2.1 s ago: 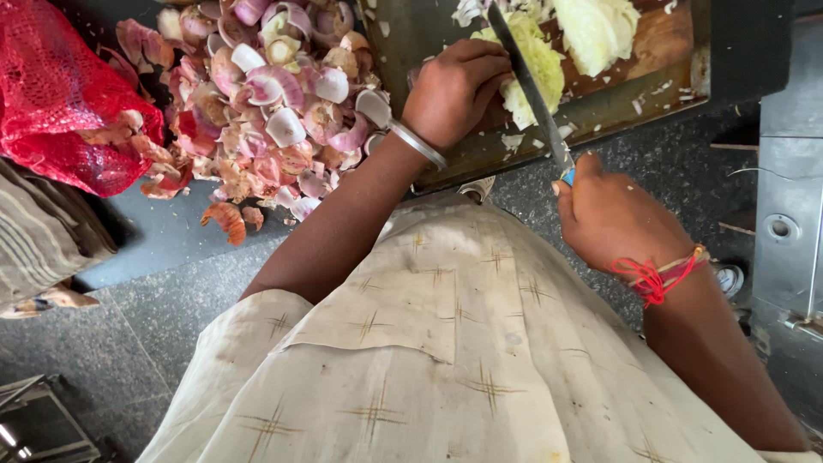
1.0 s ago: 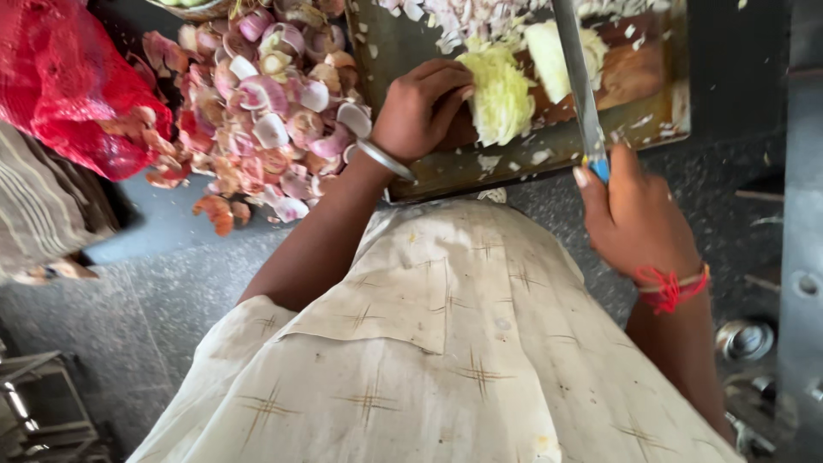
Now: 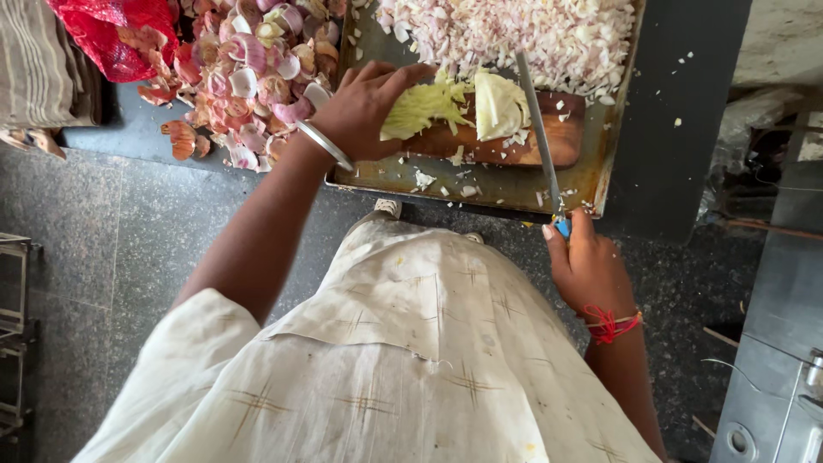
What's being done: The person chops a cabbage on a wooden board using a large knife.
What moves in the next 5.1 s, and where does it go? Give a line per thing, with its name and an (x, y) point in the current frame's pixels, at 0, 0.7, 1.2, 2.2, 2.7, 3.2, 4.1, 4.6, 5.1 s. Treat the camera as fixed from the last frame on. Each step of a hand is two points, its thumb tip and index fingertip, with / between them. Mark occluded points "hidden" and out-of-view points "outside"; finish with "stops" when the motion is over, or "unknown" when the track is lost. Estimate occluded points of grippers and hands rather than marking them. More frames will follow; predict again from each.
large knife with blue handle: (540, 139) (505, 83) (462, 96) (476, 98) (496, 75) (465, 97) (473, 82) (469, 80) (475, 86)
leafy yellow-green cabbage piece: (422, 108) (464, 116) (462, 111) (459, 110) (456, 113) (458, 115) (457, 110) (450, 117) (447, 123)
left hand: (404, 145)/(430, 65) (451, 120)/(448, 106) (447, 107)/(444, 99) (452, 101)/(440, 92) (444, 98)/(440, 88) (440, 101)/(436, 89) (438, 100)/(433, 86) (425, 79)/(419, 70) (438, 146)/(438, 108)
right hand: (549, 227)/(568, 219) (486, 173)/(510, 168) (458, 167)/(481, 178) (477, 181)/(501, 182) (472, 168)/(500, 157) (464, 171)/(486, 176) (466, 173)/(494, 177) (463, 162)/(489, 161) (471, 170)/(508, 151)

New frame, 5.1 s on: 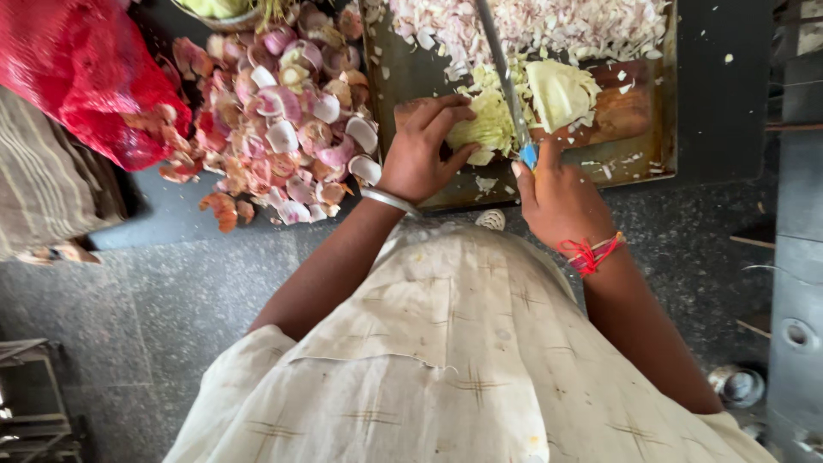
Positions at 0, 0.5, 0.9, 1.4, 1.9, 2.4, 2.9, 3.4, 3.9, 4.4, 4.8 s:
large knife with blue handle: (505, 80) (500, 77) (496, 77) (495, 84) (501, 81) (483, 81) (527, 71) (480, 93) (509, 82) (512, 95) (481, 87)
left hand: (478, 148)/(473, 111) (479, 157)/(475, 116) (479, 151)/(476, 117) (481, 146)/(477, 113) (480, 146)/(477, 112) (481, 146)/(479, 112) (472, 146)/(475, 118) (467, 143)/(464, 105) (465, 139)/(459, 108) (478, 152)/(470, 89) (479, 145)/(468, 92)
right hand: (518, 165)/(550, 137) (518, 162)/(536, 150) (522, 157)/(542, 152) (514, 171)/(545, 145) (533, 167)/(552, 168) (498, 164)/(521, 160) (539, 161)/(565, 157) (499, 174)/(521, 171) (530, 172)/(552, 158) (523, 185)/(547, 179) (488, 178)/(511, 169)

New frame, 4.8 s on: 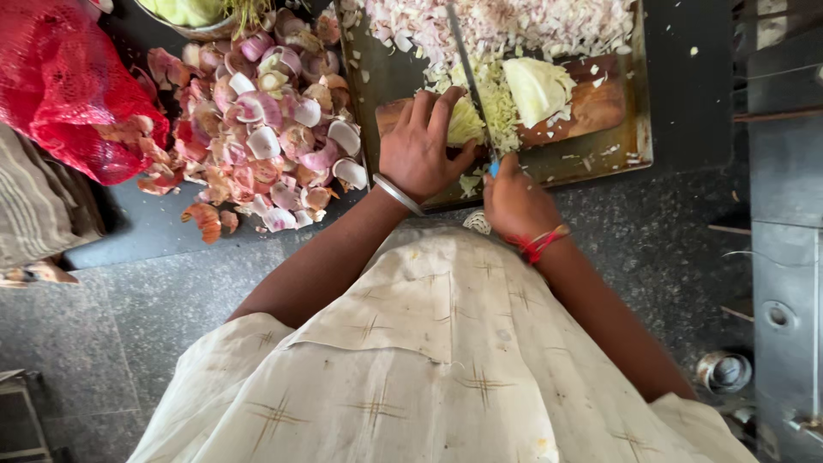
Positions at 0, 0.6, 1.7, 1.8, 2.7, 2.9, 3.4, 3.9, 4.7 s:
large knife with blue handle: (471, 85) (474, 92) (498, 88) (509, 83) (506, 75) (474, 82) (482, 86) (481, 88) (463, 81)
left hand: (473, 141)/(460, 88) (470, 144)/(462, 93) (473, 147)/(457, 89) (478, 149)/(459, 88) (471, 142)/(465, 105) (469, 135)/(465, 113) (470, 133)/(460, 101) stops
right hand: (482, 174)/(504, 165) (489, 177)/(511, 170) (514, 167)/(536, 162) (522, 165)/(544, 144) (521, 161)/(544, 150) (502, 159)/(523, 149) (511, 162)/(529, 136) (508, 155)/(529, 154) (494, 153)/(513, 151)

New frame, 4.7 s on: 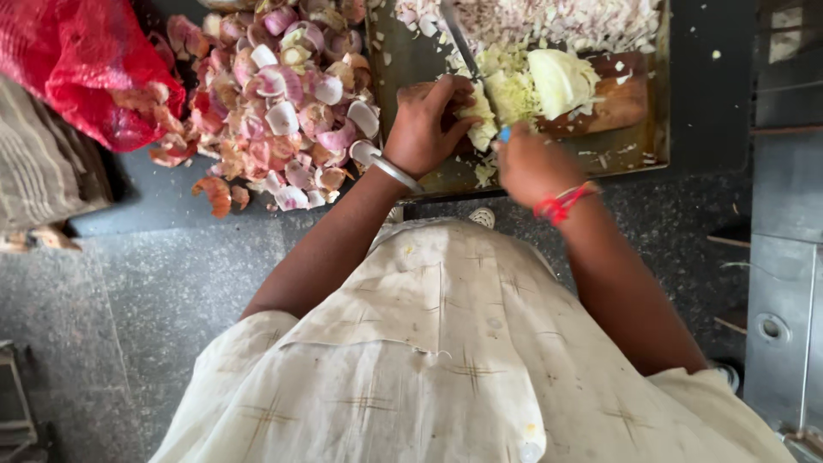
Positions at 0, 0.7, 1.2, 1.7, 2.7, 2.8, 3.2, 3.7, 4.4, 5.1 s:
large knife with blue handle: (472, 67) (486, 61) (470, 73) (504, 70) (474, 67) (501, 65) (477, 75) (505, 68) (484, 71) (489, 73)
left hand: (479, 119)/(467, 87) (477, 119)/(463, 91) (476, 119)/(466, 94) (470, 124)/(466, 104) (475, 122)/(462, 112) (474, 121)/(463, 110) (480, 120)/(468, 110) (476, 121)/(465, 115) (481, 120)/(470, 117) (484, 124)/(477, 81)
right hand: (500, 142)/(520, 140) (506, 144)/(529, 139) (498, 148)/(520, 143) (515, 146)/(544, 145) (500, 147)/(521, 143) (516, 137)/(536, 141) (496, 156)/(520, 151) (516, 139)/(536, 142) (493, 155)/(516, 149) (501, 157)/(524, 151)

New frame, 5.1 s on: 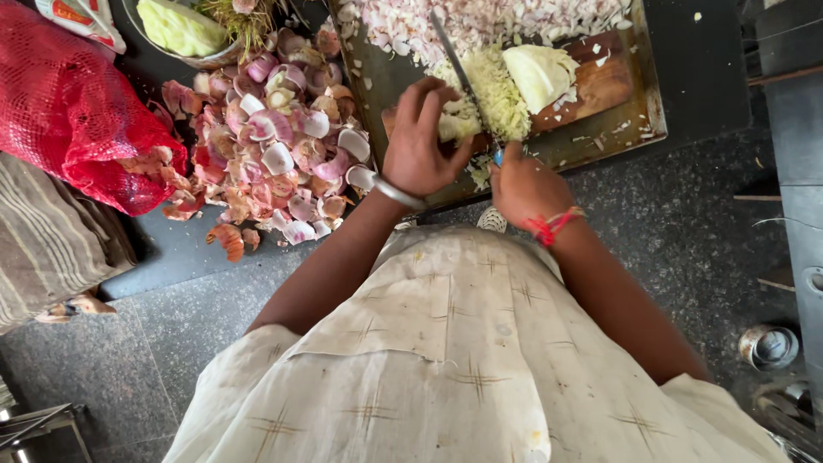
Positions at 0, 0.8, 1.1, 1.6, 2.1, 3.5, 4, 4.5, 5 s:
large knife with blue handle: (465, 85) (469, 77) (473, 79) (465, 82) (449, 83) (445, 85) (442, 91) (455, 81) (445, 93)
left hand: (465, 136)/(451, 97) (461, 135)/(448, 115) (462, 135)/(454, 113) (462, 140)/(454, 127) stops
right hand: (490, 164)/(514, 155) (495, 165)/(521, 161) (499, 165)/(524, 160) (495, 155)/(517, 147) (479, 157)/(502, 152) (476, 163)/(504, 144) (474, 168)/(500, 157) (484, 159)/(510, 156) (474, 169)/(499, 159)

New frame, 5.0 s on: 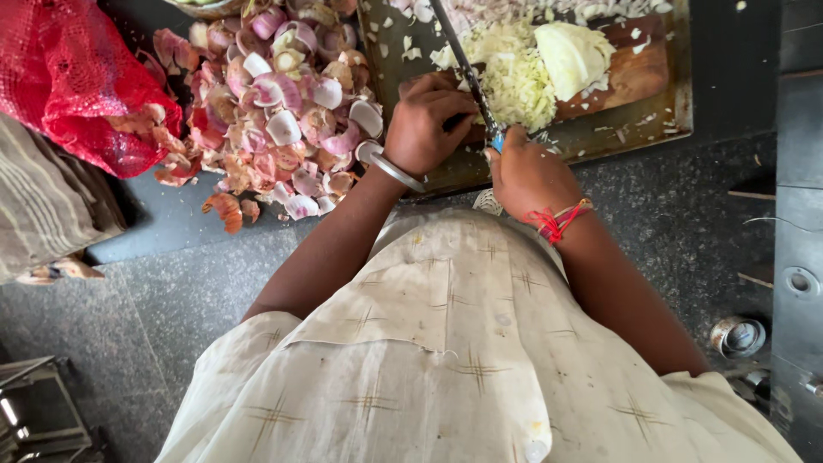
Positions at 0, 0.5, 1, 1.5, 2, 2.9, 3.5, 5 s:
large knife with blue handle: (467, 69) (484, 63) (498, 55) (471, 60) (465, 63) (481, 121) (481, 112) (571, 109)
leafy yellow-green cabbage piece: (507, 87) (507, 84) (500, 85) (505, 83) (510, 84) (511, 55) stops
pale cabbage wedge: (572, 58) (572, 58) (572, 58) (572, 58) (572, 58) (572, 58) (591, 59) (434, 121)
left hand: (471, 119)/(472, 109) (472, 115)/(471, 105) (471, 113)/(469, 102) (468, 114)/(468, 102) (464, 104)/(464, 95) (456, 92)/(432, 41) (577, 105)/(584, 9) (420, 161)/(458, 71)
right hand: (490, 153)/(517, 144) (498, 148)/(506, 144) (511, 140)/(534, 140) (499, 133)/(523, 132) (490, 139)/(514, 133) (501, 165)/(521, 151) (531, 176)/(551, 164) (574, 157)/(591, 166)

